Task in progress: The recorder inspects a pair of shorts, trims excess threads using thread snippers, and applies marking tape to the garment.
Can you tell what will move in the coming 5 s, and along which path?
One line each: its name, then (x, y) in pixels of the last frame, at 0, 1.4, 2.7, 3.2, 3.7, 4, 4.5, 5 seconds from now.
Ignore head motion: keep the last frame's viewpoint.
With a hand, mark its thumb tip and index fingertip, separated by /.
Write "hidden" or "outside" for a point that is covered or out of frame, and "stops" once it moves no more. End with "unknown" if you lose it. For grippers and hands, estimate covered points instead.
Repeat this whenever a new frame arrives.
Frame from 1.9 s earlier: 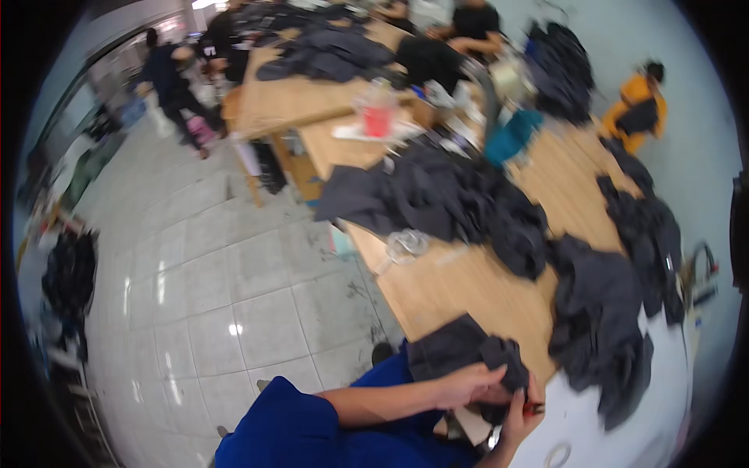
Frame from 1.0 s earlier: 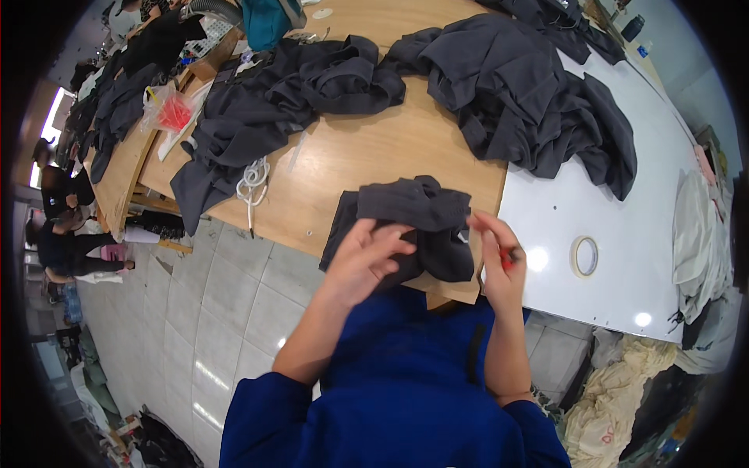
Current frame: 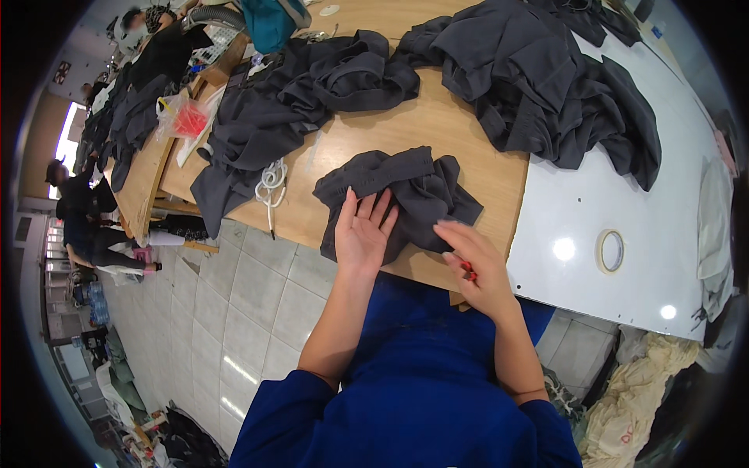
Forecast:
dark gray shorts: (404, 199) (455, 224) stops
red thread snippers: (468, 273) (520, 278) (512, 275) (508, 276) (510, 277) (502, 272) (507, 278) (523, 274)
left hand: (347, 192)/(366, 185) (457, 243)/(475, 237) (454, 242)/(466, 236) (455, 243)/(468, 239) (453, 241)/(468, 236) (451, 240)/(468, 234) (426, 224)/(454, 211) (427, 228)/(461, 218)
right hand: (450, 256)/(440, 230) (499, 283)/(528, 253) (507, 281)/(522, 258) (502, 282)/(517, 260) (506, 282)/(519, 263) (503, 282)/(516, 261) (502, 281)/(518, 259) (513, 278)/(530, 254)

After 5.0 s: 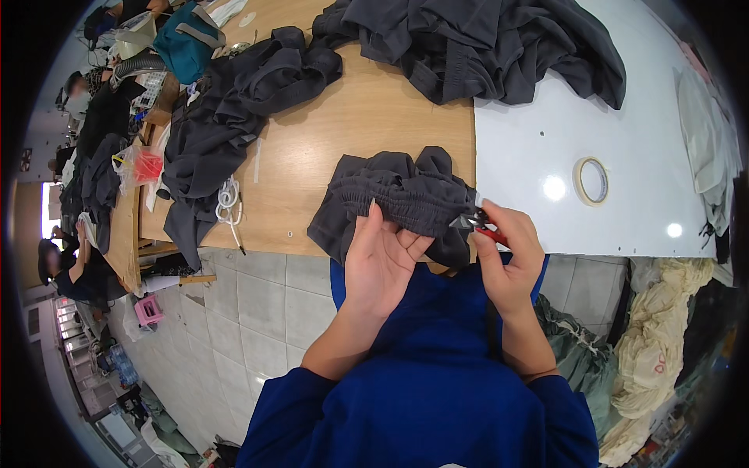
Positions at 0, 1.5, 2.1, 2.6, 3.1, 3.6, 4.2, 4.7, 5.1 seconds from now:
dark gray shorts: (393, 199) (420, 228) (427, 223) (433, 201) (413, 196) (416, 186) (382, 194) (388, 208) (389, 220)
red thread snippers: (485, 229) (483, 194) (504, 198) (549, 212) (503, 246) (569, 218) (589, 206) (524, 243) (520, 228)
left hand: (365, 206)/(401, 185) (413, 257)/(421, 220) (340, 215)/(375, 191) (377, 233)/(379, 197) (327, 204)/(329, 173) (322, 190)/(318, 167) (287, 227)/(298, 221) (303, 199)/(315, 187) (291, 214)/(310, 187)
right hand: (475, 236)/(485, 205) (481, 211)/(455, 200) (488, 235)/(491, 209) (520, 206)/(531, 203) (472, 247)/(472, 209) (538, 209)/(548, 214) (561, 177)/(545, 165) (514, 240)/(504, 215) (501, 210)/(501, 176)

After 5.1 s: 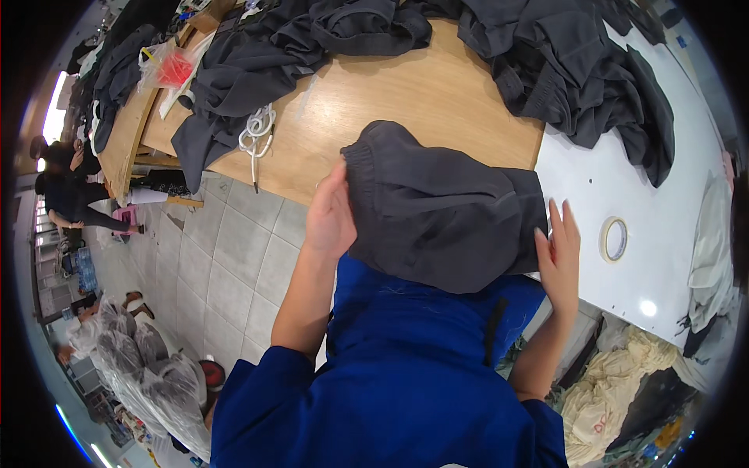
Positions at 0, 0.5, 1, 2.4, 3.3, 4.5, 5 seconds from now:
dark gray shorts: (442, 211) (424, 215) (431, 209) (405, 193) (411, 198) (433, 198) (430, 199)
red thread snippers: (547, 259) (547, 241) (537, 234) (504, 249) (482, 303) (506, 261) (504, 263)
left hand: (338, 169)/(366, 147) (326, 175)/(326, 150) (342, 156)/(308, 131) (453, 252)/(444, 242) (470, 221)/(471, 232) (473, 244)/(481, 227) (469, 251)/(478, 230)
right hand: (537, 236)/(548, 206) (537, 227)/(541, 218) (531, 220)/(530, 216) (484, 240)/(472, 223) (478, 282)/(476, 265) (501, 266)/(520, 241) (495, 270)/(514, 245)

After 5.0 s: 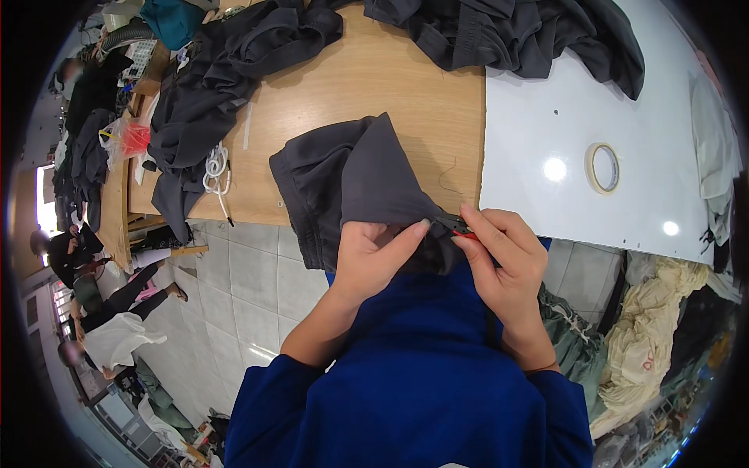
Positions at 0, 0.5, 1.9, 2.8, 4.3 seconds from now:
dark gray shorts: (358, 188) (358, 185) (367, 191) (372, 194) (378, 193)
red thread snippers: (463, 230) (466, 233) (470, 242) (452, 319) (509, 239)
left hand: (421, 229)/(424, 204) (425, 223)/(421, 196) (432, 236)/(431, 209) (406, 196)/(427, 190) (453, 232)/(455, 216)
right hand: (459, 240)/(467, 209) (461, 240)/(473, 208) (466, 249)/(477, 220) (430, 292)/(438, 277) (468, 227)/(469, 217)

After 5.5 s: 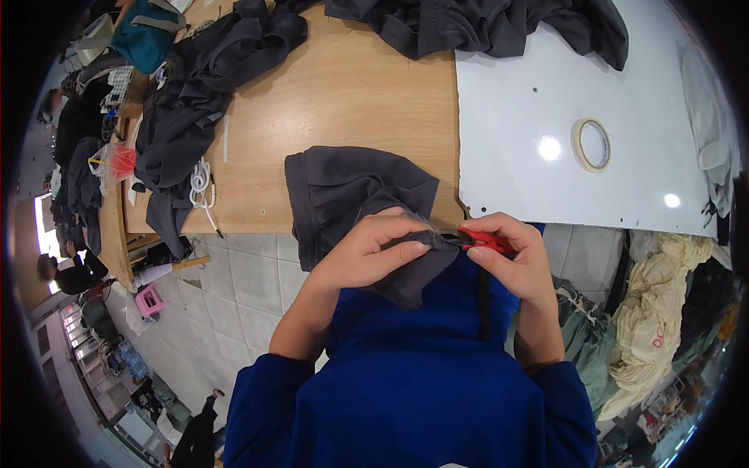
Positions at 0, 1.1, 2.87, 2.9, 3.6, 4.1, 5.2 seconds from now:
dark gray shorts: (360, 205) (366, 213) (425, 207) (419, 217) (383, 162) (381, 157) (379, 157)
red thread snippers: (477, 240) (467, 256) (550, 195) (567, 195) (525, 182) (507, 223) (458, 276)
left hand: (423, 247)/(435, 236) (419, 270)/(426, 266) (365, 260)/(378, 251) (324, 244)/(352, 221) (309, 197)/(310, 183) (452, 212)/(454, 180) (438, 223)/(442, 216)
right hand: (471, 253)/(465, 227) (459, 268)/(451, 244) (522, 196)/(512, 175) (538, 194)/(529, 163) (512, 175)/(510, 164) (482, 217)/(473, 206) (449, 263)/(427, 247)

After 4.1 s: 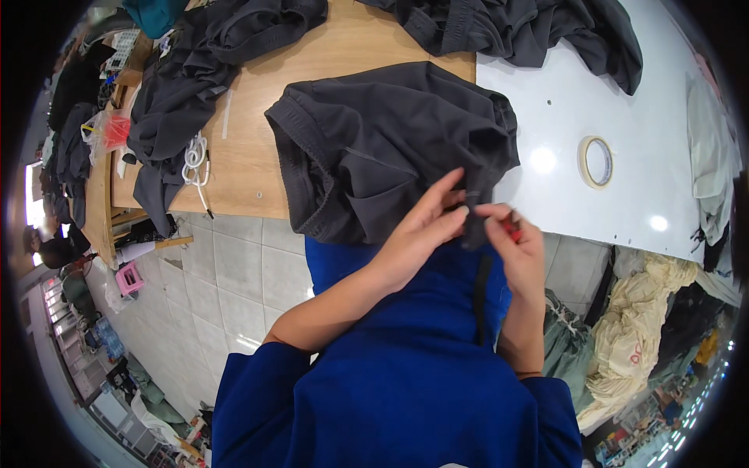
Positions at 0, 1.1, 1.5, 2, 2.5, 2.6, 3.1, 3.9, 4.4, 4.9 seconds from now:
dark gray shorts: (392, 150) (392, 149) (395, 153) (399, 163) stops
red thread snippers: (511, 229) (461, 278) (486, 241) (493, 294) (509, 258) (494, 290) (496, 252) (479, 242) (485, 290) (498, 247)
left hand: (461, 213)/(462, 182) (445, 223)/(448, 216) (442, 236)/(439, 219) (444, 239)/(444, 223) (446, 242)/(447, 227) (443, 236)/(445, 221) (435, 234)/(440, 222) (435, 240)/(442, 227) (431, 229)/(436, 228) (424, 229)/(425, 230)
right hand: (488, 221)/(479, 209) (452, 263)/(433, 245) (454, 235)/(463, 201) (456, 270)/(464, 256) (467, 248)/(472, 241) (464, 281)/(465, 279) (484, 264)/(484, 223) (474, 249)/(478, 221) (465, 254)/(472, 246) (482, 254)/(500, 227)

